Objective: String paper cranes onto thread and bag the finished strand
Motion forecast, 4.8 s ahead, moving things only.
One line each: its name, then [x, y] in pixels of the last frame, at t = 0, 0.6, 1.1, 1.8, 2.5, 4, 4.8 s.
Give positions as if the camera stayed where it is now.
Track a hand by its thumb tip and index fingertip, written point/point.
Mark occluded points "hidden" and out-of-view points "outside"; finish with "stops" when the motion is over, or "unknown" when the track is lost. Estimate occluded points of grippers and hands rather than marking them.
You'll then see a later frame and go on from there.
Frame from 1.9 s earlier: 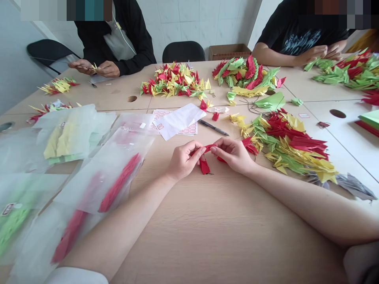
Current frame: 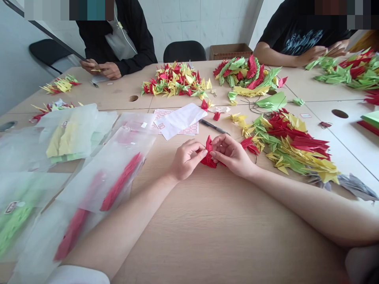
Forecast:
left hand: [207, 151]/[206, 158] [208, 152]/[209, 157] [209, 152]/[208, 160] [209, 151]/[208, 151] [210, 152]/[206, 148] [210, 155]/[209, 163] [210, 151]/[208, 161]
right hand: [211, 155]/[216, 146] [211, 155]/[209, 152] [215, 155]/[209, 161] [209, 156]/[211, 147] [217, 154]/[217, 155] [212, 157]/[215, 150] [214, 154]/[214, 146]

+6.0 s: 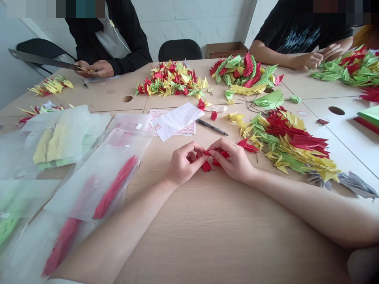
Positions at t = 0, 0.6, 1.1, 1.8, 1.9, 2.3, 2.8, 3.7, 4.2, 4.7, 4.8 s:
left hand: [211, 158]/[205, 156] [204, 150]/[203, 157] [203, 151]/[203, 157] [207, 154]/[208, 154] [207, 156]/[209, 153] [211, 159]/[211, 152] [210, 158]/[210, 158] [205, 150]/[205, 156] stops
right hand: [212, 152]/[211, 154] [214, 156]/[212, 145] [214, 157]/[217, 153] [213, 159]/[210, 158] [213, 158]/[211, 156] [213, 154]/[214, 154] [213, 154]/[211, 152] [211, 158]/[214, 154] [217, 148]/[215, 149] [212, 157]/[215, 155] [211, 158]/[214, 155]

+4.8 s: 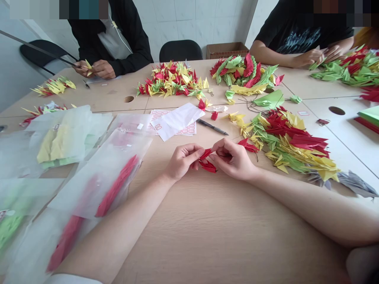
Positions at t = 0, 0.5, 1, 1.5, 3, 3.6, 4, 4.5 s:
strand of red paper cranes on thread: [207, 160] [207, 160] [209, 160] [209, 162] [200, 163] [198, 168] [209, 157] [206, 158]
left hand: [206, 150]/[205, 158] [206, 150]/[206, 157] [210, 155]/[208, 156] [209, 155]/[207, 155] [206, 149]/[209, 165] [210, 153]/[205, 166] [213, 173]/[218, 161] [200, 170]/[212, 168]
right hand: [212, 158]/[214, 154] [212, 157]/[213, 154] [214, 155]/[213, 154] [214, 154]/[211, 151] [209, 164]/[205, 157] [210, 167]/[205, 165] [217, 151]/[219, 153] [218, 152]/[221, 153]

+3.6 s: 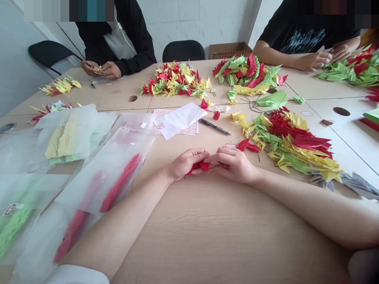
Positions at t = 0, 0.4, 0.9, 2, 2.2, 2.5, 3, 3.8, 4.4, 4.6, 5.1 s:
strand of red paper cranes on thread: [200, 166] [211, 156] [208, 156] [205, 152] [204, 152] [204, 151] [204, 152] [203, 151] [205, 154] [203, 155] [202, 159]
left hand: [212, 152]/[207, 164] [214, 172]/[219, 160] [202, 168]/[214, 167] [213, 158]/[206, 153] [213, 158]/[205, 152] [212, 158]/[205, 153] [211, 157]/[205, 153] [210, 156]/[204, 151] [215, 159]/[214, 147] [209, 155]/[215, 149] [209, 151]/[214, 157]
right hand: [212, 166]/[206, 164] [219, 150]/[221, 152] [220, 151]/[222, 152] [219, 146]/[222, 148] [219, 145]/[221, 147] [218, 146]/[221, 148] [218, 147]/[220, 148] [215, 149]/[218, 150] [213, 149]/[216, 154] [214, 148]/[216, 154] [220, 142]/[219, 147]

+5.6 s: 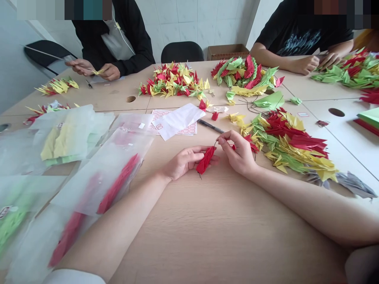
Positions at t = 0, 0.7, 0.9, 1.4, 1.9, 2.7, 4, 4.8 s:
left hand: [205, 156]/[216, 150] [202, 155]/[214, 146] [204, 159]/[214, 146] [214, 158]/[215, 152] [206, 149]/[210, 142] [185, 148]/[190, 149] unknown
right hand: [222, 139]/[220, 143] [222, 138]/[220, 142] [222, 138]/[220, 142] [222, 138]/[221, 142] [219, 142]/[212, 139] [210, 177]/[199, 168] [202, 186]/[193, 170] [203, 187]/[194, 172]

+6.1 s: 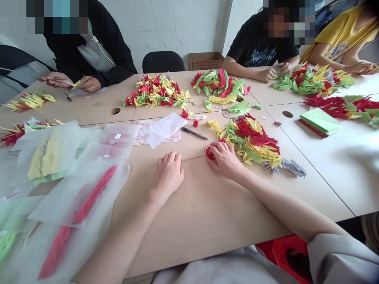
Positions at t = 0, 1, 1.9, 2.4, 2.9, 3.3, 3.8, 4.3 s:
strand of red paper cranes on thread: [208, 153] [197, 159] [196, 160] [196, 160] [197, 157] [197, 158] [195, 158] [199, 158]
left hand: [179, 165]/[181, 163] [197, 154]/[198, 156] [197, 160]/[198, 158] [200, 162]/[200, 159] [200, 160]/[201, 156] [197, 157]/[196, 151] [196, 157]/[193, 152] [196, 160]/[198, 157]
right hand: [209, 158]/[209, 152] [205, 155]/[201, 149] [204, 161]/[202, 159] [201, 162]/[199, 160] [202, 157]/[201, 159] [200, 161]/[200, 155] [204, 160]/[199, 155] [202, 160]/[202, 160]

